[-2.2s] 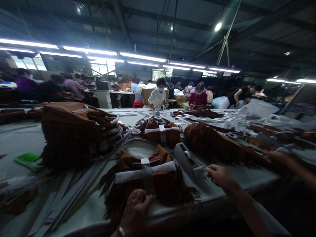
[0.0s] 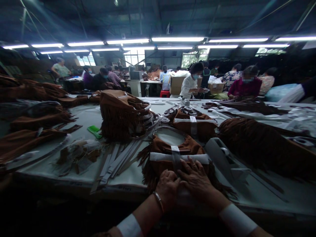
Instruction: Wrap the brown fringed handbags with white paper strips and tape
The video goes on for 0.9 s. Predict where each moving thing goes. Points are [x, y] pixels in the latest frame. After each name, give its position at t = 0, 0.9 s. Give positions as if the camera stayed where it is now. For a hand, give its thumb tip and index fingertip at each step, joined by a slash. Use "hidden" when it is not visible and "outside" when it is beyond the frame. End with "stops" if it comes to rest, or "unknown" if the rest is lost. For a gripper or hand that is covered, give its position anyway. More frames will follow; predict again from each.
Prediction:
left hand: [184, 190]/[184, 182] [170, 145]/[169, 145]
right hand: [182, 182]/[177, 172] [181, 174]/[183, 177]

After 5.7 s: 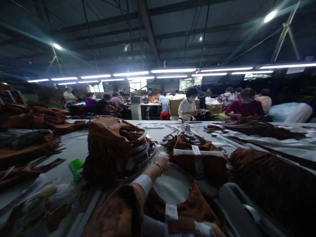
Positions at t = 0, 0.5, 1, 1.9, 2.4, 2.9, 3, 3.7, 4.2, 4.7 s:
brown fringed handbag: [173, 221] [164, 214] [168, 226] outside outside outside outside outside outside outside
coiled strap in white wrapping: hidden [185, 204] [167, 176] [167, 178] [168, 183] [174, 193] [174, 197] [175, 200] [175, 198] [176, 200]
left hand: [171, 165]/[170, 162] [171, 159]/[170, 157] [174, 173]/[167, 166] [170, 175]/[167, 173] [170, 178]/[165, 177] [177, 186]/[173, 183] [180, 192]/[174, 188] [181, 188]/[180, 201] [180, 192]/[176, 201] [181, 195]/[176, 203]

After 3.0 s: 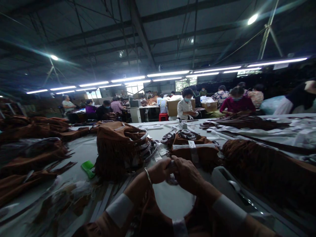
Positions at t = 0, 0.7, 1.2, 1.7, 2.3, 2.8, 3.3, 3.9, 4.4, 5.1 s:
brown fringed handbag: [178, 224] [188, 223] [196, 224] [200, 225] [190, 220] [175, 230] [174, 226] [172, 220] [186, 226] [196, 215]
coiled strap in white wrapping: [172, 175] [174, 178] [174, 175] [174, 177] [171, 177] [169, 180] [168, 181] [167, 181] [169, 179] [170, 179]
piece of clear tape: hidden hidden hidden hidden [252, 190] [176, 191] [172, 178] [168, 179] hidden hidden
left hand: [176, 170]/[173, 169] [177, 167]/[177, 178] [176, 170]/[174, 179] [177, 172]/[175, 181] [173, 171]/[172, 180] stops
right hand: [177, 171]/[173, 160] [179, 172]/[177, 171] [256, 185]/[251, 185] [277, 222]/[270, 219] [253, 185]/[255, 191] [177, 197]/[181, 202] [168, 179]/[171, 181] [175, 186]/[176, 194] [287, 230]/outside [266, 205]/[264, 202]

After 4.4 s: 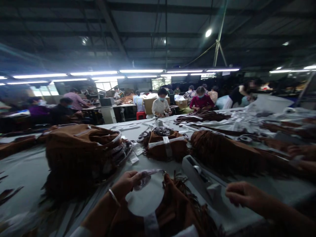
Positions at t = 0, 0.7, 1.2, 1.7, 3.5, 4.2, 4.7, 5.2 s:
brown fringed handbag: [158, 223] [167, 208] [164, 191] [170, 196] hidden [141, 233] [144, 234] [145, 232]
long white paper strip: hidden hidden hidden hidden [149, 193] [144, 193] [145, 211] [145, 211]
right hand: [228, 196]/[234, 205] [218, 180]/[217, 179] unknown

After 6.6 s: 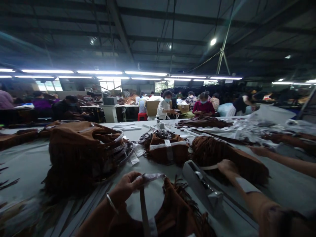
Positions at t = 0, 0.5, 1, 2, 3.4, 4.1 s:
brown fringed handbag: [158, 223] [146, 235] [140, 235] [142, 233] [144, 235] [144, 236]
coiled strap in white wrapping: [141, 181] [139, 183] [137, 184] [136, 186] [139, 187] [141, 189]
long white paper strip: [144, 209] [142, 215] [141, 190] [145, 164] [162, 154] hidden
left hand: [144, 177]/[143, 178] [142, 176]/[142, 178] [139, 176]/[140, 182] [140, 179]/[141, 184] [143, 186]/[140, 194] [143, 192]/[140, 197]

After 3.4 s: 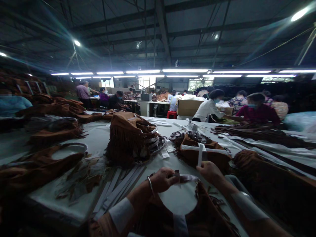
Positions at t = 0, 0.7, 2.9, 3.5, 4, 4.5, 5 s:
brown fringed handbag: [180, 223] [179, 224] [194, 231] [183, 232] [177, 225] stops
piece of clear tape: hidden hidden [293, 236] [211, 202] [179, 182] stops
left hand: [181, 180]/[176, 185] [181, 185]/[176, 188] [184, 181]/[183, 183] [184, 182]/[180, 185] [180, 185]/[179, 186] [179, 188]/[180, 186] [178, 188]/[179, 184]
right hand: [197, 169]/[202, 173] [177, 179]/[183, 184] outside [212, 208]/[211, 214] [179, 180]/[180, 186] [178, 178]/[184, 190] [177, 184]/[183, 191]

